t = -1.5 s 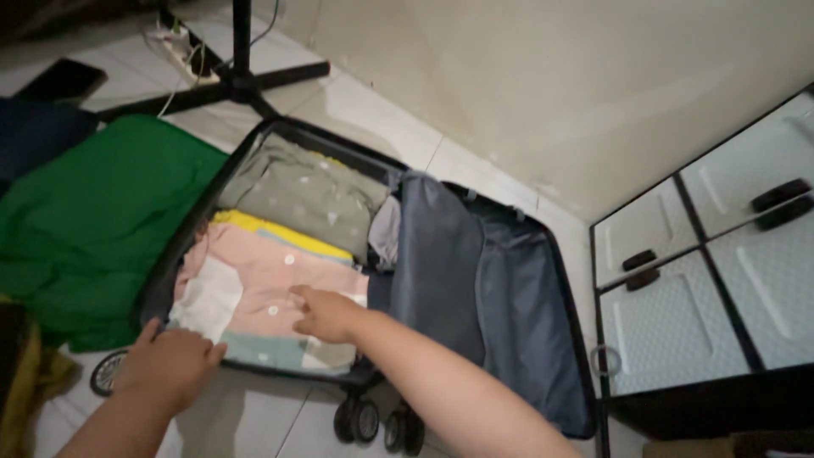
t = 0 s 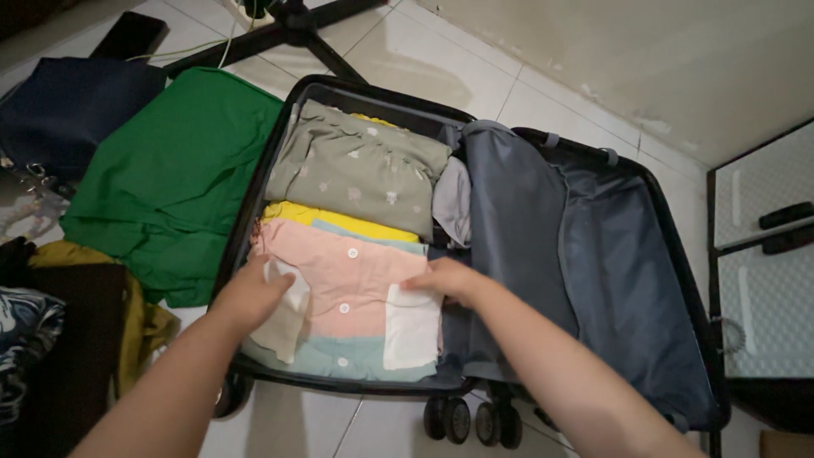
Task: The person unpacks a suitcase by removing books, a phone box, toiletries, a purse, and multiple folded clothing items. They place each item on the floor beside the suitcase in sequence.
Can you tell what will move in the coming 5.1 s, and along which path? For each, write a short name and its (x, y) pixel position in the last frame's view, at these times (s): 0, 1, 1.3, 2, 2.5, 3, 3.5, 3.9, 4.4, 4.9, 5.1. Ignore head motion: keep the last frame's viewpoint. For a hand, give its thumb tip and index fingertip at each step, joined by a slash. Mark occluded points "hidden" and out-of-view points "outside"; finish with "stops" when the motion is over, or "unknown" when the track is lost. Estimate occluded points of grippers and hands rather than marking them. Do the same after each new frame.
pink and teal buttoned shirt: (343, 303) (345, 255) (327, 243) outside outside stops
olive green patterned garment: (362, 168) (362, 168) (362, 168) (362, 168) (362, 168) (362, 168) (374, 154) (358, 152) (227, 127) outside outside
left hand: (290, 279)/(267, 258) (236, 233)/(302, 243) (201, 211)/(236, 207) outside (168, 241)/(163, 232) (334, 221)/(341, 229) (336, 220)/(339, 224) (289, 180)/(321, 176) (64, 114)/(119, 110) outside outside
right hand: (403, 288)/(408, 284) (425, 184)/(389, 194) (433, 179)/(408, 189) outside (387, 208)/(389, 203) (426, 207)/(408, 221) (423, 182)/(413, 181) (406, 171)/(404, 156) (267, 177)/(213, 177) outside (190, 221)/(190, 219)

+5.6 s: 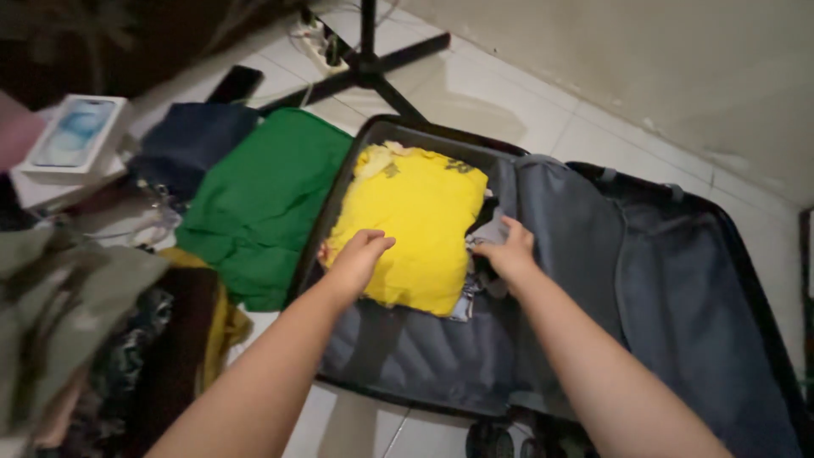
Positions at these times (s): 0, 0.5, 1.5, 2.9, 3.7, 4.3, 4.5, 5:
small grey and black garment: (490, 242) (474, 254) (148, 216) (148, 216) hidden hidden hidden hidden
bright yellow garment: (407, 229) (407, 229) (407, 229) (404, 198) (175, 186) (200, 196) stops
left hand: (388, 241)/(382, 235) (385, 253)/(385, 257) (269, 222)/(276, 227) (324, 203)/(377, 221) (200, 208)/(190, 183) (361, 267)/(349, 266) (359, 280)/(360, 282) (370, 287)/(376, 290)
right hand: (475, 250)/(504, 216) (482, 243)/(481, 226) (435, 252)/(434, 238) (434, 143)/(426, 139) (387, 218)/(384, 209) (446, 269)/(447, 273) (431, 273)/(434, 279) (420, 261)/(420, 264)

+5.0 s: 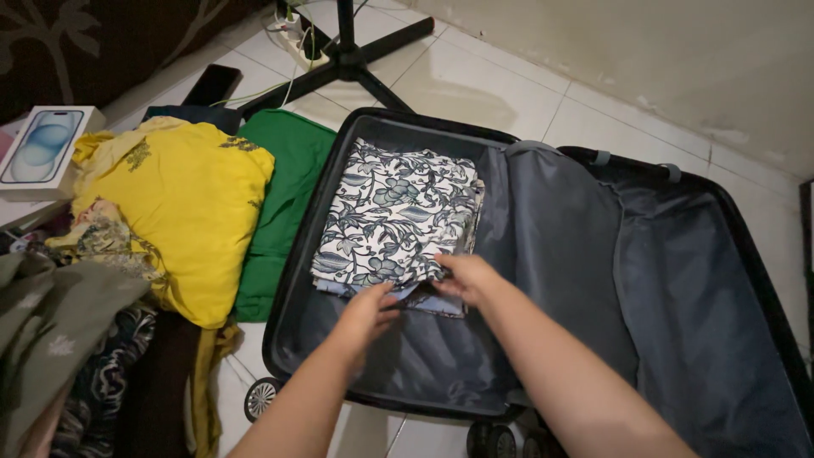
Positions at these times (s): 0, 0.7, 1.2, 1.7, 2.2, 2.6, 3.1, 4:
black and white floral garment: (397, 216) (409, 202) (320, 134) (169, 195) (182, 210) stops
light blue tie-dye garment: (426, 303) (426, 303) (426, 303) (426, 303) (426, 303) (412, 217) (391, 195) (149, 206)
left hand: (385, 287)/(392, 288) (373, 262)/(396, 277) (244, 131)/(251, 124) (168, 248)/(150, 231) (368, 266)/(377, 265) (360, 262)/(359, 271) (348, 226)/(371, 228) (155, 227)/(146, 204)
right hand: (436, 254)/(435, 258) (453, 189)/(438, 186) (405, 94)/(397, 100) (361, 234)/(356, 224) (459, 260)/(457, 257) (436, 237)/(429, 238) (436, 178)/(420, 173) (401, 213)/(396, 208)

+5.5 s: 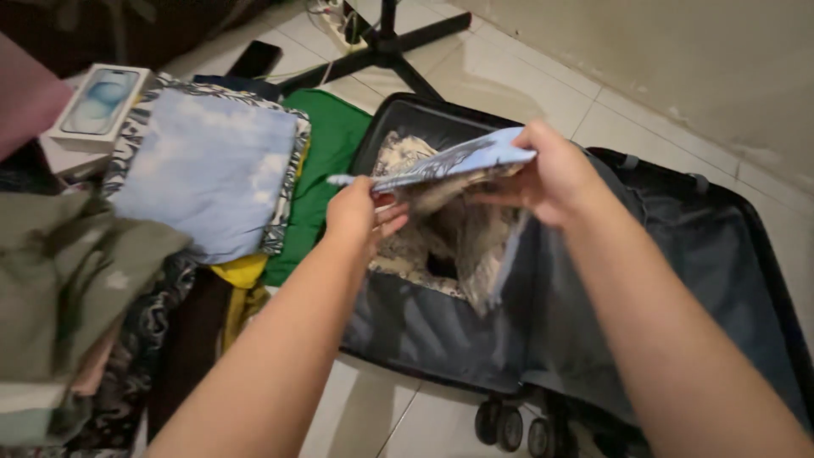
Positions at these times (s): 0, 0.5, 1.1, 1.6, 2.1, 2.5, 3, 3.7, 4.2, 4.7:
light blue tower-print shirt: (445, 163) (439, 160) (147, 30) (204, 158) stops
cream toile-print garment: (477, 242) (411, 260) (411, 260) (411, 260) (411, 260) (428, 273) (408, 233) (54, 112) (139, 162) (139, 162)
cream toile-print garment with navy trim: (407, 210) (407, 210) (407, 210) (407, 210) (407, 210) (407, 210) (407, 210) (407, 210) (407, 210) (434, 215)
left hand: (369, 181)/(385, 180) (375, 144)/(387, 145) outside/(36, 15) (329, 234)/(329, 235) (381, 271)/(375, 271) (380, 281)/(380, 282) (416, 254)/(366, 208) (96, 65)/(17, 39) (390, 241)/(376, 238) (383, 270)/(386, 285)
right hand: (514, 139)/(483, 143) (532, 165)/(533, 192) (281, 103)/(277, 81) (466, 291)/(479, 287) (471, 264)/(481, 258) (463, 247)/(462, 258) (421, 194)/(411, 199) (335, 157)/(319, 152) (481, 221)/(478, 223) (466, 268)/(469, 273)

